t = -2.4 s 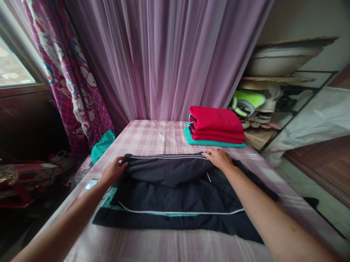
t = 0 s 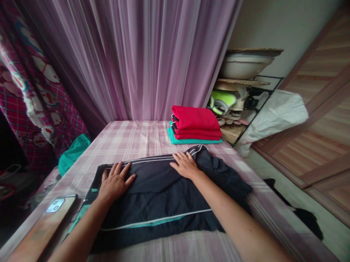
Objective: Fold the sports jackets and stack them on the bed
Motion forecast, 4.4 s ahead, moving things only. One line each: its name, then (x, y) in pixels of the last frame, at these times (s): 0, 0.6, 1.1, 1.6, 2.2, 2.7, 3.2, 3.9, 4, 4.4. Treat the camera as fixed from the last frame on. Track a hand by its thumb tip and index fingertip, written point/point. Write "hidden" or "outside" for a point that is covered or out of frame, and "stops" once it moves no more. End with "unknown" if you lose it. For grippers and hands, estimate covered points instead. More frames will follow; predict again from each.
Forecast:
dark navy sports jacket: (161, 194) (165, 195) (169, 197) (172, 195) (170, 198) (164, 196) (160, 197) (158, 195) stops
right hand: (171, 164)/(172, 155) (166, 160)/(165, 150) (160, 173)/(162, 164) (160, 174)/(163, 165) (162, 175)/(163, 166) (181, 165)/(182, 159) (196, 161)/(194, 158) (175, 164)/(173, 159) (168, 171)/(165, 166) (204, 159)/(202, 156)

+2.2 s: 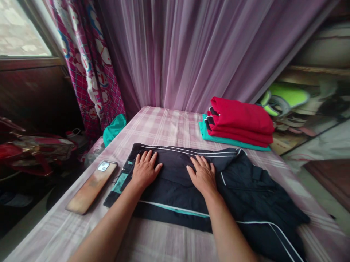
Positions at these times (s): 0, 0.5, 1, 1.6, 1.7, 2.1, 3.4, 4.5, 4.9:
dark navy sports jacket: (194, 191) (188, 187) (184, 187) (183, 184) (182, 184) (182, 184) (189, 186) (197, 189) (197, 187)
left hand: (161, 164)/(156, 153) (159, 163)/(155, 152) (159, 163)/(155, 152) (157, 163)/(155, 152) (158, 163)/(155, 152) (158, 163)/(155, 152) (160, 163)/(156, 152) (184, 179)/(183, 166) (154, 160)/(151, 151)
right hand: (189, 166)/(190, 158) (211, 162)/(212, 157) (230, 163)/(227, 159) (206, 160)/(204, 154) (197, 164)/(193, 159) (241, 163)/(239, 160) (230, 159)/(226, 153) (213, 171)/(214, 165) (213, 171)/(214, 165)

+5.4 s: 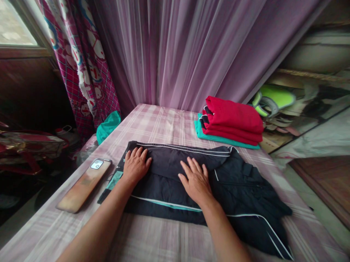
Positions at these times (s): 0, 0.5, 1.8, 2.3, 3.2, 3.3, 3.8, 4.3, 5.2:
left hand: (151, 158)/(147, 150) (150, 158)/(147, 149) (150, 157)/(148, 149) (185, 186)/(183, 171) (142, 175)/(144, 173) (143, 174)/(144, 174) (136, 165)/(135, 168) (120, 156)/(114, 141) (148, 172)/(145, 158)
right hand: (183, 172)/(181, 161) (197, 164)/(198, 155) (194, 169)/(193, 159) (194, 168)/(194, 159) (195, 169)/(194, 160) (195, 169)/(194, 160) (195, 168)/(195, 160) (195, 168)/(194, 160) (175, 173)/(176, 161)

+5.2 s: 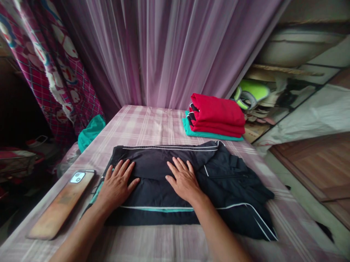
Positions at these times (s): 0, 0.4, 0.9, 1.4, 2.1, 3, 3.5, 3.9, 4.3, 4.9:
left hand: (138, 178)/(134, 163) (137, 178)/(134, 163) (157, 164)/(156, 155) (154, 160)/(150, 149) (155, 160)/(151, 149) (155, 160)/(151, 149) (157, 160)/(152, 149) (151, 156)/(145, 147) (139, 156)/(132, 147) (140, 155)/(133, 146)
right hand: (166, 175)/(166, 162) (194, 164)/(196, 156) (193, 164)/(195, 156) (196, 161)/(195, 157) (213, 143)/(214, 142) (178, 155)/(180, 145) (172, 168)/(172, 159) (171, 170)/(172, 160) (170, 169)/(171, 159) (206, 164)/(209, 154)

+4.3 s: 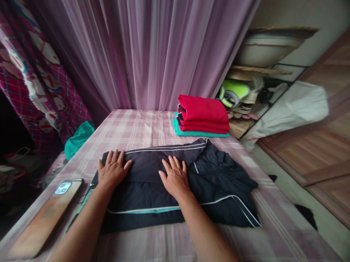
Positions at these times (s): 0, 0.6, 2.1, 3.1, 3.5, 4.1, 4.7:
dark navy sports jacket: (167, 183) (165, 183) (166, 180) (175, 181) (173, 184) (171, 185) (177, 191)
left hand: (130, 160)/(123, 152) (131, 159)/(123, 151) (130, 159)/(123, 151) (129, 160)/(126, 153) (104, 173)/(105, 165) (110, 163)/(102, 171) (121, 144)/(119, 134)
right hand: (161, 171)/(162, 160) (196, 162)/(198, 153) (220, 151)/(225, 149) (182, 181)/(180, 170) (180, 185)/(176, 179) (110, 228)/(111, 224) (130, 215)/(125, 213)

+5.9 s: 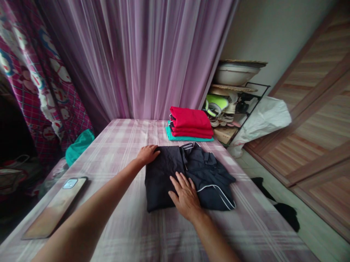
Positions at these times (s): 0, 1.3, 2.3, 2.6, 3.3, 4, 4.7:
dark navy sports jacket: (185, 176) (161, 184) (149, 182) (151, 183) (150, 186) stops
left hand: (159, 152)/(160, 148) (142, 164)/(139, 165) (123, 195)/(115, 184) (121, 199)/(115, 186) (136, 187)/(137, 175) (116, 182)/(118, 184) (122, 186)/(122, 188)
right hand: (172, 189)/(170, 175) (190, 172)/(200, 163) (182, 189)/(183, 180) (186, 191)/(185, 181) (162, 186)/(158, 174) (184, 177)/(182, 182) (179, 179)/(179, 188)

